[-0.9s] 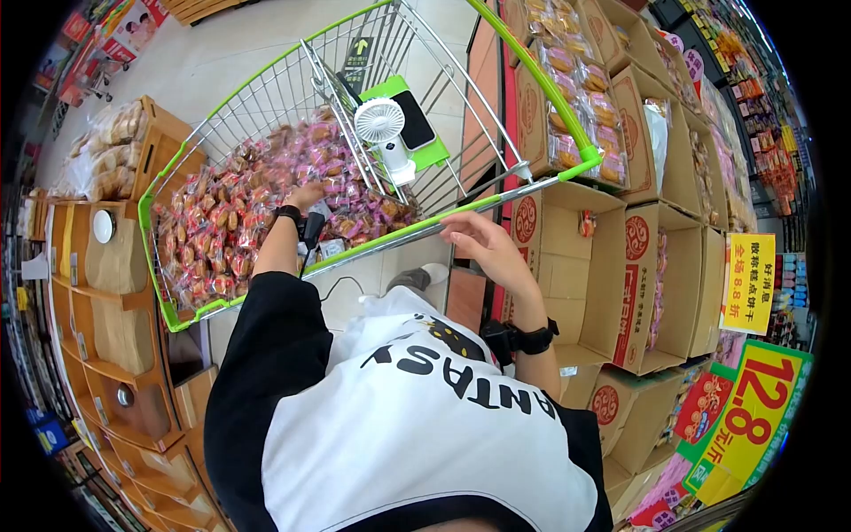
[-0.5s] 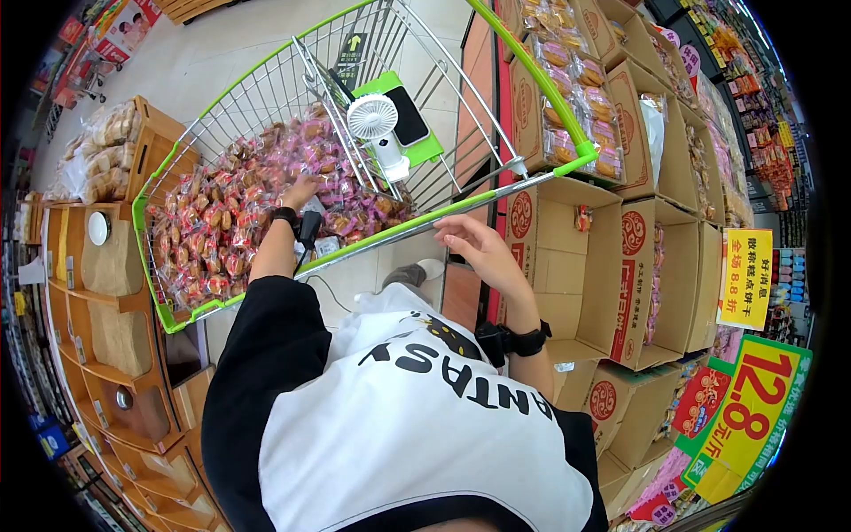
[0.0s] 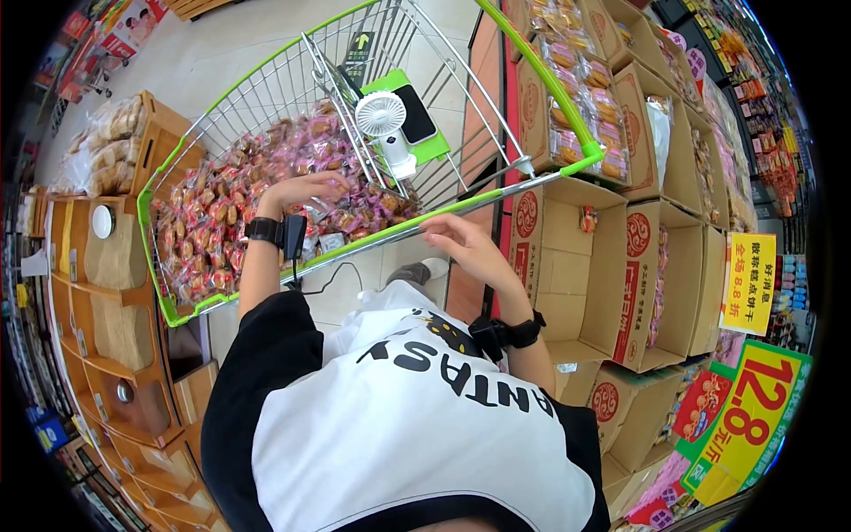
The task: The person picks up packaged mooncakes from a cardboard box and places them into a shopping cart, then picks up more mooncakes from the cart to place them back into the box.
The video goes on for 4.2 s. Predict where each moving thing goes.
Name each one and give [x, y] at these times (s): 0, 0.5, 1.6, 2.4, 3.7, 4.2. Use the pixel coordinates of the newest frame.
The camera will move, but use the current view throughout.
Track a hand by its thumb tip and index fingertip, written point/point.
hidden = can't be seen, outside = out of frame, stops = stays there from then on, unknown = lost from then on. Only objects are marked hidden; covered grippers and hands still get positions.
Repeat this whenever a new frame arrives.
pink-wrapped mooncake: [332, 194] [380, 242] [421, 247] [465, 217] [480, 241] [561, 264]
pink-wrapped mooncake: hidden hidden hidden [313, 147] [366, 87] [561, 184]
left hand: [337, 187]/[345, 185] [355, 246]/[384, 232] [333, 191]/[338, 171] [325, 182]/[322, 170] [343, 101]/[367, 64] [563, 178]/[582, 164]
right hand: [432, 235]/[423, 219] [396, 249]/[385, 226] [418, 255]/[420, 245] [452, 248]/[468, 207] [458, 272]/[487, 185] [538, 280]/[577, 229]

